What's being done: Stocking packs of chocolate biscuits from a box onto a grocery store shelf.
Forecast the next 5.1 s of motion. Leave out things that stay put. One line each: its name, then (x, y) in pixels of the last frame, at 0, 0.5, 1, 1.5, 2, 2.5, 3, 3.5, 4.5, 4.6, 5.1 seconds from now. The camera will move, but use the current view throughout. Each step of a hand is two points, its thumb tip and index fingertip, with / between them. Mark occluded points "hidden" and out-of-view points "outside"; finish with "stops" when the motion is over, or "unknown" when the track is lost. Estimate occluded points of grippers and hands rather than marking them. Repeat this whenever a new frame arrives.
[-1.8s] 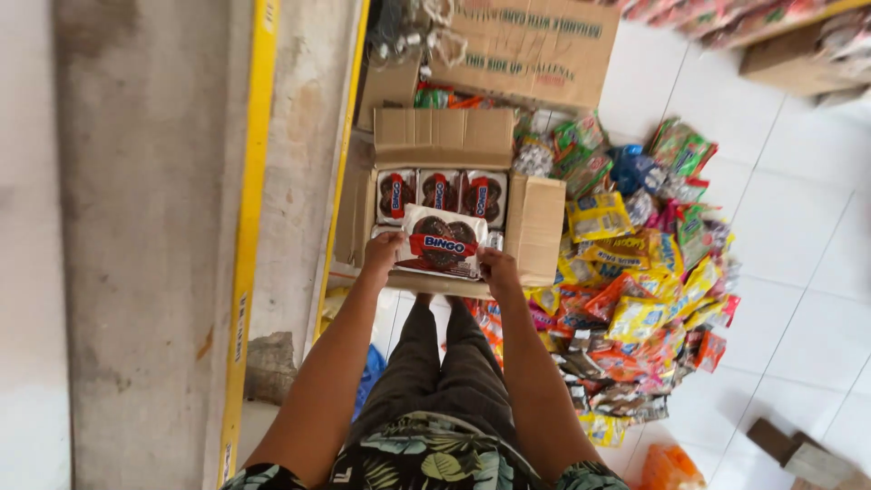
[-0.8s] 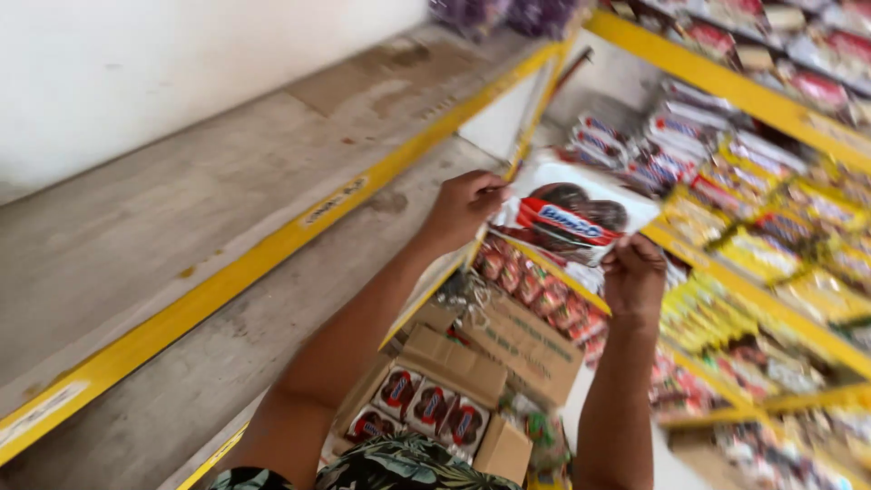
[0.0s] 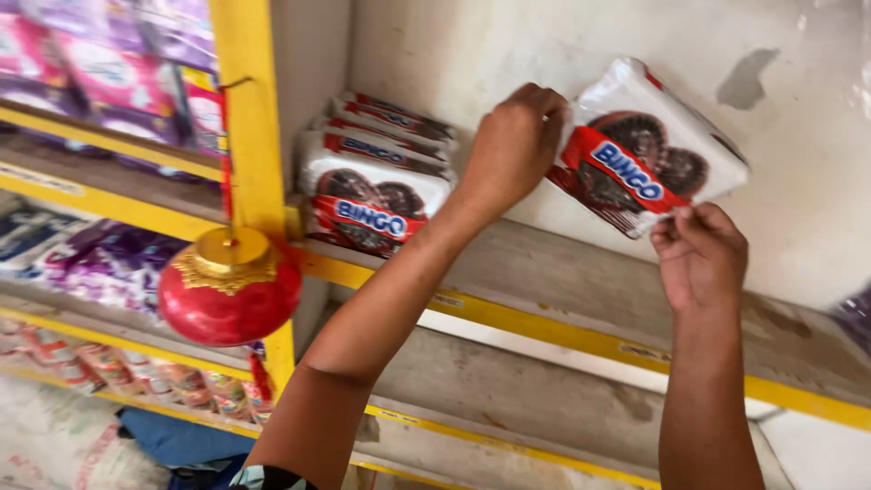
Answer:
white and red Bingo biscuit pack: (644, 152) (457, 78) (430, 72) (415, 68) (430, 57) stops
left hand: (559, 114)/(563, 111) (384, 45)/(381, 58) (369, 59)/(364, 46) (371, 69)/(369, 59) (405, 74)/(403, 70) (600, 339)/(591, 334) outside outside outside outside outside
right hand: (686, 214)/(690, 212) (515, 109)/(513, 108) (484, 107)/(478, 96) (466, 111)/(464, 93) (483, 140)/(481, 115) (640, 299)/(633, 297) outside outside outside outside outside

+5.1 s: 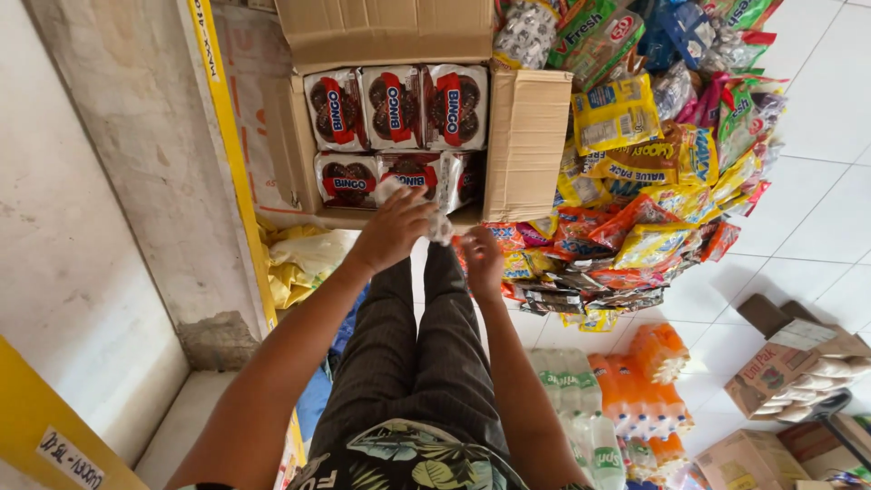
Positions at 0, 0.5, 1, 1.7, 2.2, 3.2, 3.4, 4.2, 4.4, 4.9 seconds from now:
white and red Bingo biscuit pack: (416, 211) (415, 222) (427, 209) (408, 205) (395, 211) hidden hidden hidden hidden hidden
left hand: (420, 226)/(433, 225) (380, 202)/(374, 203) (414, 249)/(414, 198) (357, 203)/(355, 200) (282, 262)/(281, 253) unknown
right hand: (464, 238)/(467, 231) (458, 221)/(451, 214) (413, 236)/(401, 236) (451, 210)/(449, 211) (467, 245)/(465, 238) unknown

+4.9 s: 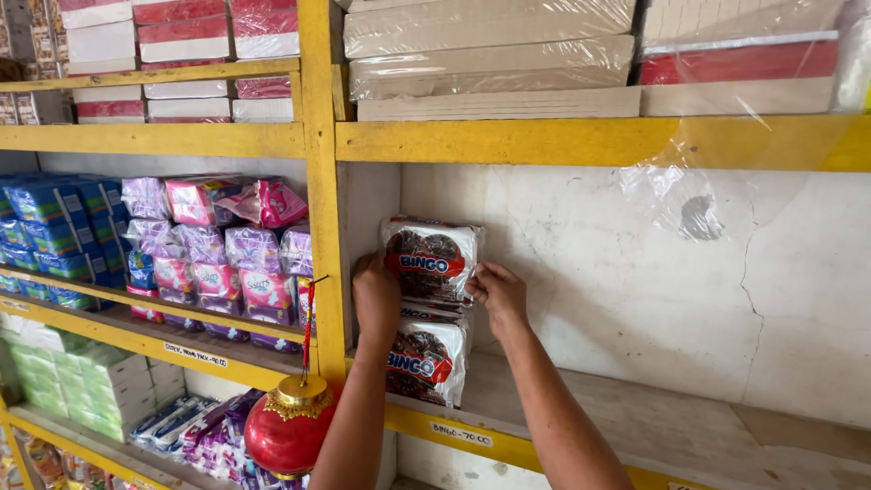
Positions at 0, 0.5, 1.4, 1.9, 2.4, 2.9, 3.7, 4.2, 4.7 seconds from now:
white and red Bingo biscuit pack: (427, 261) (424, 263) (459, 314) stops
left hand: (389, 259)/(385, 255) (390, 296)/(390, 305) outside outside outside outside outside outside outside
right hand: (478, 269)/(476, 264) (469, 299)/(468, 293) outside outside outside outside outside outside outside

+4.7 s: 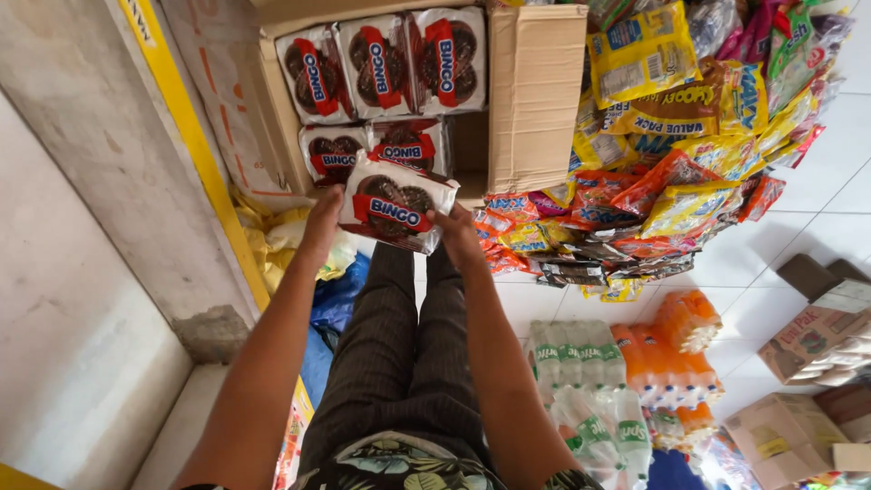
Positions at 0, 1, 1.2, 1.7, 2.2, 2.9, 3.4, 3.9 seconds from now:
white and red Bingo biscuit pack: (396, 207) (412, 145) (340, 64) hidden hidden hidden outside outside
left hand: (329, 188)/(338, 186) (323, 169)/(329, 169) (184, 145)/(201, 143) unknown
right hand: (432, 212)/(430, 198) (451, 172)/(447, 170) (388, 142)/(386, 153) unknown

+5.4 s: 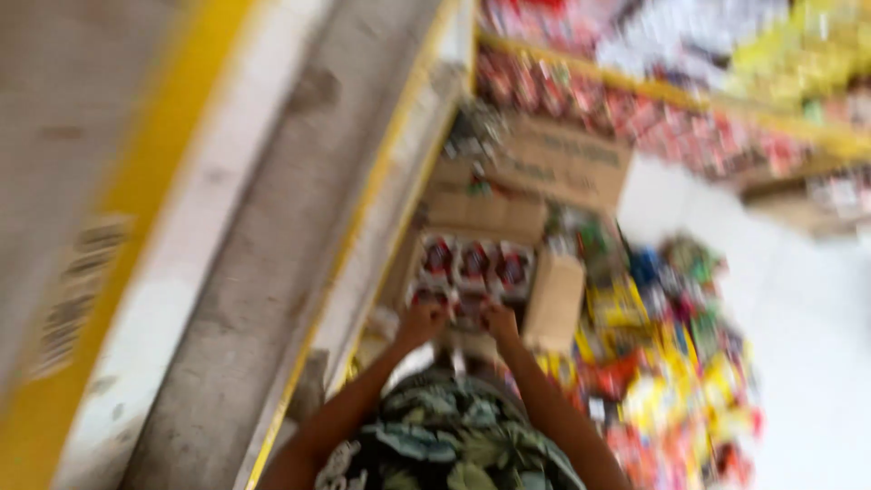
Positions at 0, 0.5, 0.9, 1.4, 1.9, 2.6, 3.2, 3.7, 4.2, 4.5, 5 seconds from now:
white and red Bingo biscuit pack: (470, 310) (470, 310) (470, 310) (476, 316) (483, 305) (478, 298) (483, 295) (483, 226) (412, 208) (115, 412) outside
left hand: (448, 313)/(442, 316) (463, 293)/(456, 296) (463, 291)/(460, 294) (471, 283)/(471, 280) (492, 283)/(497, 280) (472, 262)/(467, 265) (468, 267)/(467, 269) (454, 216)/(451, 217) (335, 277)/(330, 280) outside unknown
right hand: (481, 305)/(477, 311) (503, 337)/(501, 340) (505, 318)/(504, 318) (501, 314)/(503, 313) (502, 296)/(505, 291) (503, 290)/(499, 290) (508, 296)/(507, 298) (516, 227)/(517, 230) unknown

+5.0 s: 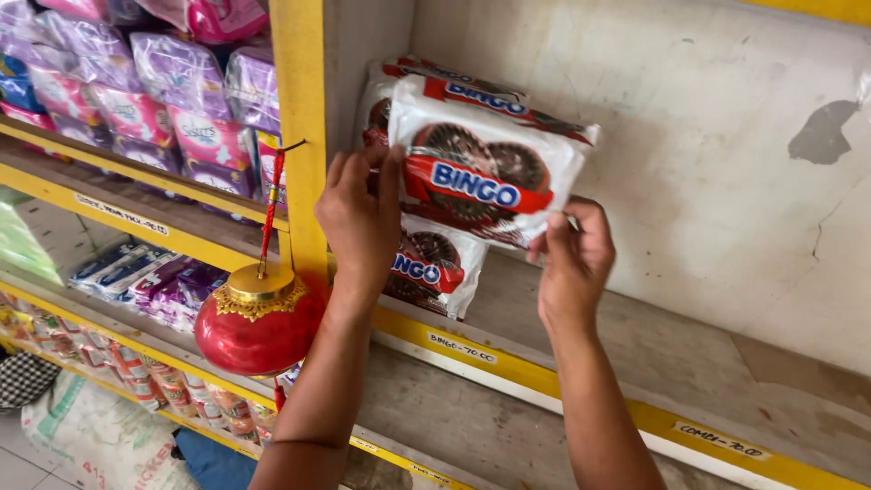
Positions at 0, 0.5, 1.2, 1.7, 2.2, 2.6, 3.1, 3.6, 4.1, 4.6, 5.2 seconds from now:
white and red Bingo biscuit pack: (482, 173) (422, 161) (409, 161) (410, 160) (414, 162) (412, 162) (412, 161) (416, 160) hidden hidden hidden
left hand: (393, 153)/(384, 157) (364, 200)/(358, 171) (373, 231)/(359, 199) (417, 282)/(411, 252) (454, 305)/(441, 267) (449, 292)/(432, 269) (448, 299)/(439, 297) (471, 315)/(464, 306) (652, 486)/(648, 473) outside outside
right hand: (555, 216)/(555, 216) (489, 203)/(490, 195) (465, 206)/(465, 191) (501, 225)/(504, 213) (443, 233)/(465, 213) (449, 235)/(466, 210) (459, 229)/(471, 220) (471, 246)/(481, 228) (674, 487)/(673, 477) outside outside

